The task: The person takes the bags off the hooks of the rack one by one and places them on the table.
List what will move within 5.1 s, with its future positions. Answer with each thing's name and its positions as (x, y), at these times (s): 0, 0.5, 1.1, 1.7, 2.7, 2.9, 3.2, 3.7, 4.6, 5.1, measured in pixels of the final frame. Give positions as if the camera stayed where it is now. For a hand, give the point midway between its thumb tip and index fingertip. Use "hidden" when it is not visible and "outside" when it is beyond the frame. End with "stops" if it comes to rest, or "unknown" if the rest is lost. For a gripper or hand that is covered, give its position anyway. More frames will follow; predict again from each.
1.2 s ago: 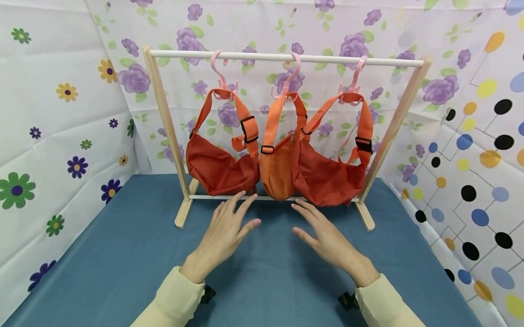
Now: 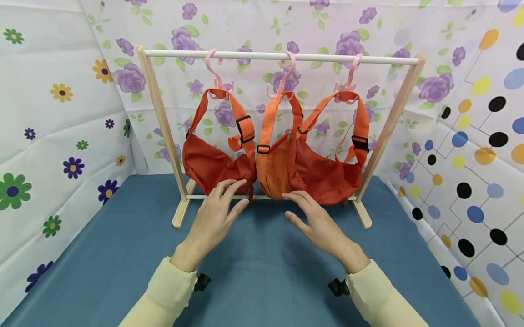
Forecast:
left hand: (245, 191) (243, 186) (233, 169) (226, 152) (212, 111) (211, 105) (212, 98) (210, 87) (208, 70) (211, 62)
right hand: (279, 204) (274, 200) (266, 188) (262, 180) (253, 155) (251, 152) (251, 144) (242, 136) (235, 125) (232, 120)

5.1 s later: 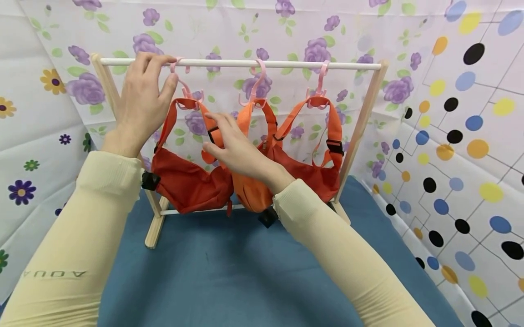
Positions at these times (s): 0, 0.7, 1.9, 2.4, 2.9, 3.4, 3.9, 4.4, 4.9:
red-orange shoulder bag: (192, 184) (192, 184) (192, 184) (191, 183) (190, 185) (193, 181) (197, 181) (197, 194) (196, 202)
right hand: (202, 129) (201, 122) (198, 115) (200, 114) (203, 115) (199, 107) (191, 102) (188, 109) (188, 114)

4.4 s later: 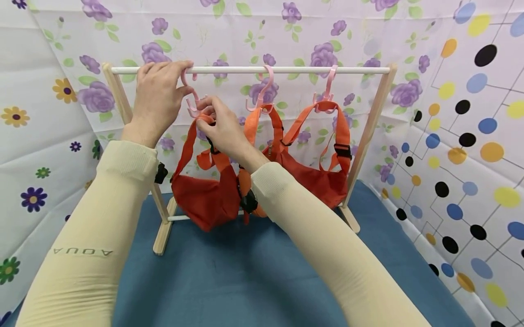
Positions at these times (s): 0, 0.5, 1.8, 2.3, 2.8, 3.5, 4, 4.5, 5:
red-orange shoulder bag: (206, 200) (206, 207) (207, 213) (208, 217) (204, 219) (200, 229) (185, 231) (172, 242) (161, 246)
left hand: (191, 78) (191, 78) (184, 83) (175, 106) (173, 178) (173, 202) (153, 203) (137, 211) (123, 215)
right hand: (197, 115) (197, 119) (197, 127) (199, 129) (194, 131) (189, 138) (197, 145) (197, 156) (199, 168)

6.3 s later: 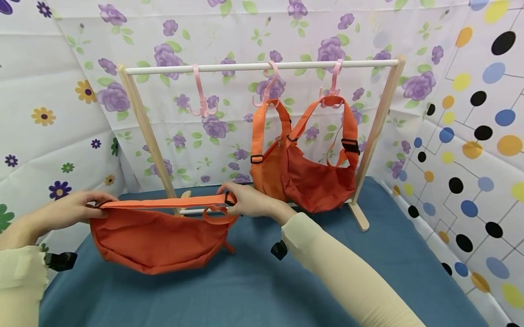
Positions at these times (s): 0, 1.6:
red-orange shoulder bag: (160, 240) (150, 259)
left hand: (117, 206) (106, 229)
right hand: (220, 201) (215, 221)

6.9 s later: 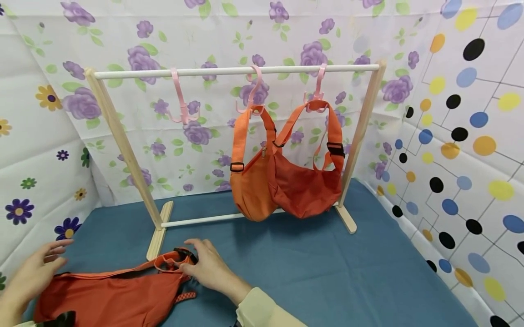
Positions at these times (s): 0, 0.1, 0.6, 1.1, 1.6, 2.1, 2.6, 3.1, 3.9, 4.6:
left hand: (69, 248) (71, 243) (82, 229) (98, 224) (108, 219) (116, 216) (131, 214) (142, 214) (175, 206) (194, 199)
right hand: (181, 250) (182, 250) (186, 245) (192, 234) (203, 222) (212, 214) (227, 203) (236, 199) (252, 194) (263, 184)

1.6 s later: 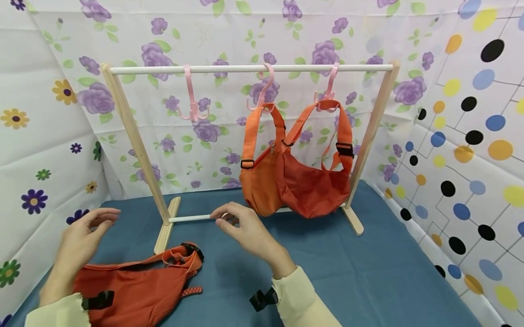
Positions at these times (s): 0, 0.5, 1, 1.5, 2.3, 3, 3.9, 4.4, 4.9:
left hand: (119, 213) (127, 210) (141, 208) (152, 209) (185, 201) (203, 196) (225, 178) (230, 171) (233, 159)
right hand: (211, 218) (221, 210) (236, 200) (245, 196) (261, 192) (271, 183) (276, 169) (276, 158) (276, 147)

